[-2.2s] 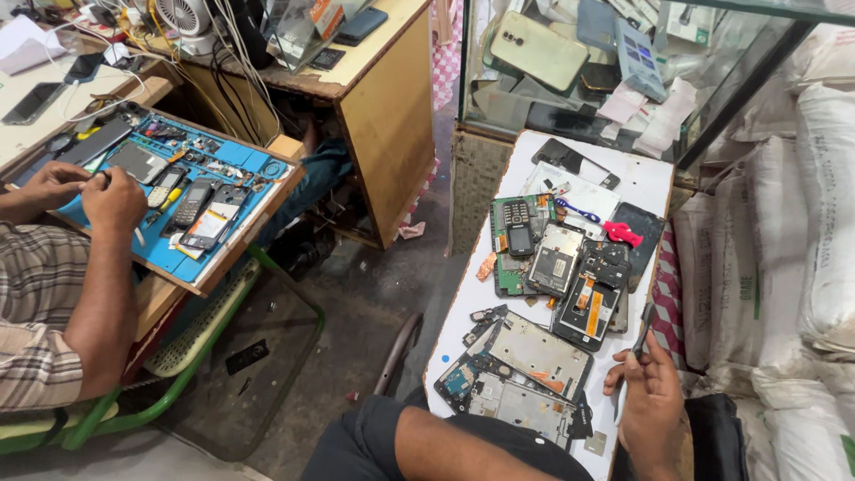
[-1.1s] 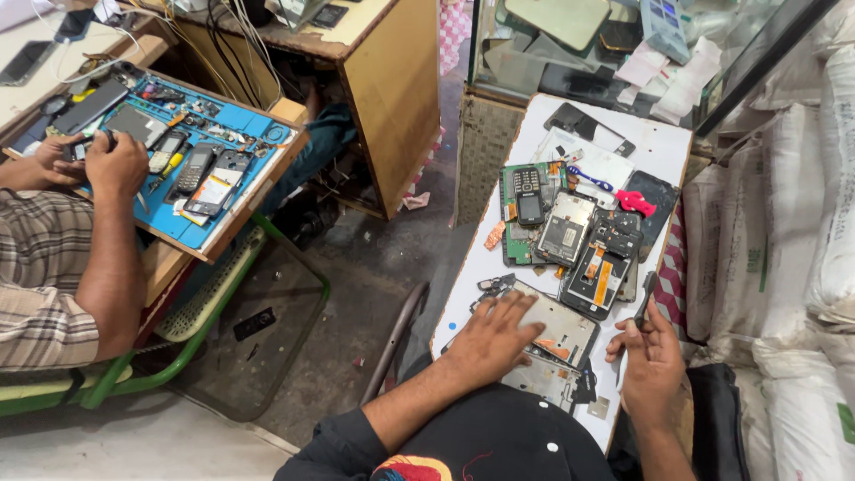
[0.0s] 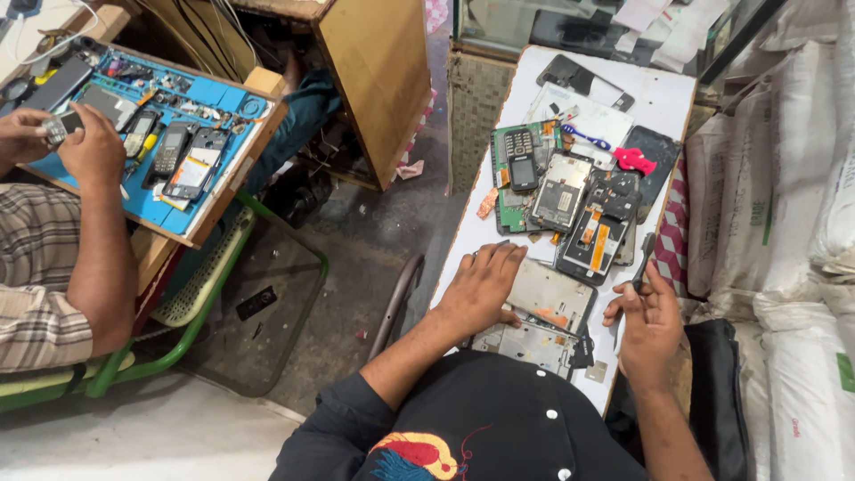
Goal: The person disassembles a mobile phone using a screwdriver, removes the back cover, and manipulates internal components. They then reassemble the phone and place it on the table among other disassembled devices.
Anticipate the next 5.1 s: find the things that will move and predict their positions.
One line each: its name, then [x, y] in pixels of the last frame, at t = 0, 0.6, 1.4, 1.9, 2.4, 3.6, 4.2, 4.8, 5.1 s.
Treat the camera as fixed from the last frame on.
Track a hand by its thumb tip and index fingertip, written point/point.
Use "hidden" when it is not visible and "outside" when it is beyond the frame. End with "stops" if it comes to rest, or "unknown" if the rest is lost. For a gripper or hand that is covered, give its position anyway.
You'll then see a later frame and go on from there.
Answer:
dark toothbrush with white handle: [636, 286] [631, 286] [630, 286] [549, 325] [553, 327] [565, 321] [567, 319] stops
metal phone panel with orange patch: [548, 297] [544, 300] [527, 295] [524, 292] [532, 310] stops
left hand: [516, 328]/[522, 248] [516, 324]/[529, 260] [507, 289]/[511, 221] [508, 246]/[549, 231] [521, 273]/[562, 258] [524, 270]/[552, 282] stops
right hand: [626, 290]/[644, 263] [622, 291]/[640, 264] [620, 293]/[638, 263] [559, 331]/[546, 306] [557, 336]/[546, 309] [572, 333]/[556, 307] stops

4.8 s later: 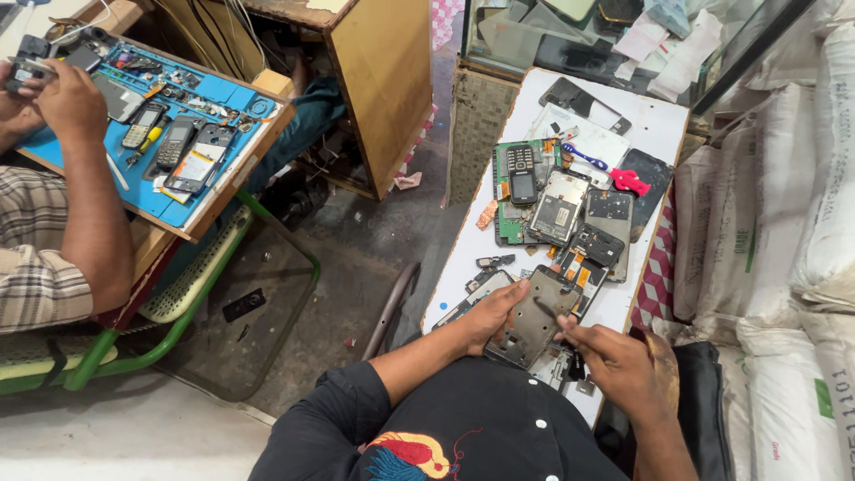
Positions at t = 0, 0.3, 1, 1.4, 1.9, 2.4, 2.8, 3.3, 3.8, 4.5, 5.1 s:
dark toothbrush with white handle: [566, 326] [570, 325] [552, 338] [550, 326] [568, 326] [623, 311] [607, 326] [637, 316] [627, 308] stops
metal phone panel with orange patch: [532, 318] [531, 318] [538, 297] [549, 250] [549, 243] [524, 245] [560, 281] [606, 268] [598, 263] stops
phone frame with blue circuit board: [478, 298] [478, 298] [478, 298] [478, 298] [478, 298] [478, 298] [478, 298] [478, 298] [491, 299] [487, 302] [490, 273]
left hand: [525, 281]/[558, 290] [528, 278]/[557, 291] [515, 258]/[561, 250] [506, 225]/[573, 213] [494, 231]/[563, 222] [476, 220]/[514, 212] [522, 256]/[536, 271] [488, 267]/[487, 257] [479, 322]/[476, 281] [476, 302]/[466, 292] [480, 269]/[472, 264]
right hand: [570, 346]/[557, 320] [572, 345]/[558, 320] [565, 354]/[552, 329] [561, 339]/[556, 327] [574, 340]/[564, 325] [607, 316]/[623, 294] [574, 329]/[573, 328] [602, 310]/[604, 309] [593, 306]/[608, 297] [594, 303]/[623, 288] [601, 305]/[619, 291]

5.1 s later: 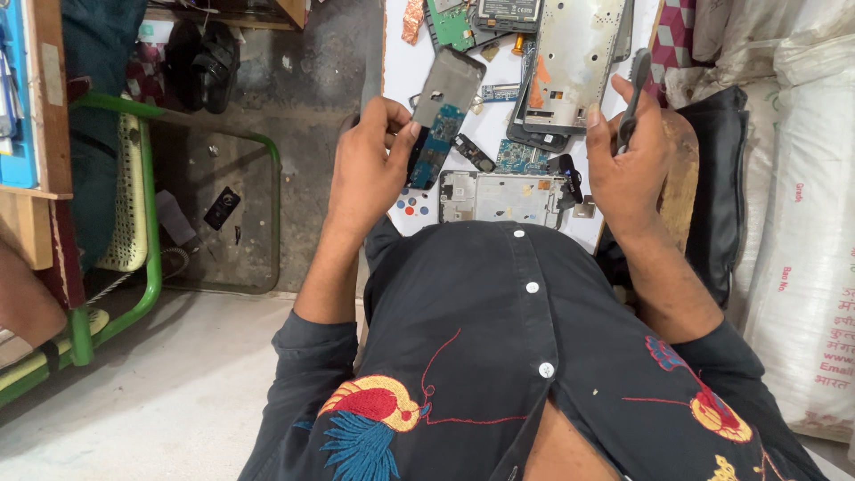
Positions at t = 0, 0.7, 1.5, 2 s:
dark toothbrush with white handle: [628, 114] [501, 206] [513, 127] [573, 175]
phone frame with blue circuit board: [440, 120] [408, 116] [432, 117] [439, 105]
left hand: [415, 126]/[402, 122] [376, 115]/[371, 101] [426, 133]/[399, 98] [431, 118]/[406, 87]
right hand: [593, 113]/[616, 83] [514, 200]/[490, 177] [523, 138]/[521, 108] [546, 185]/[567, 158]

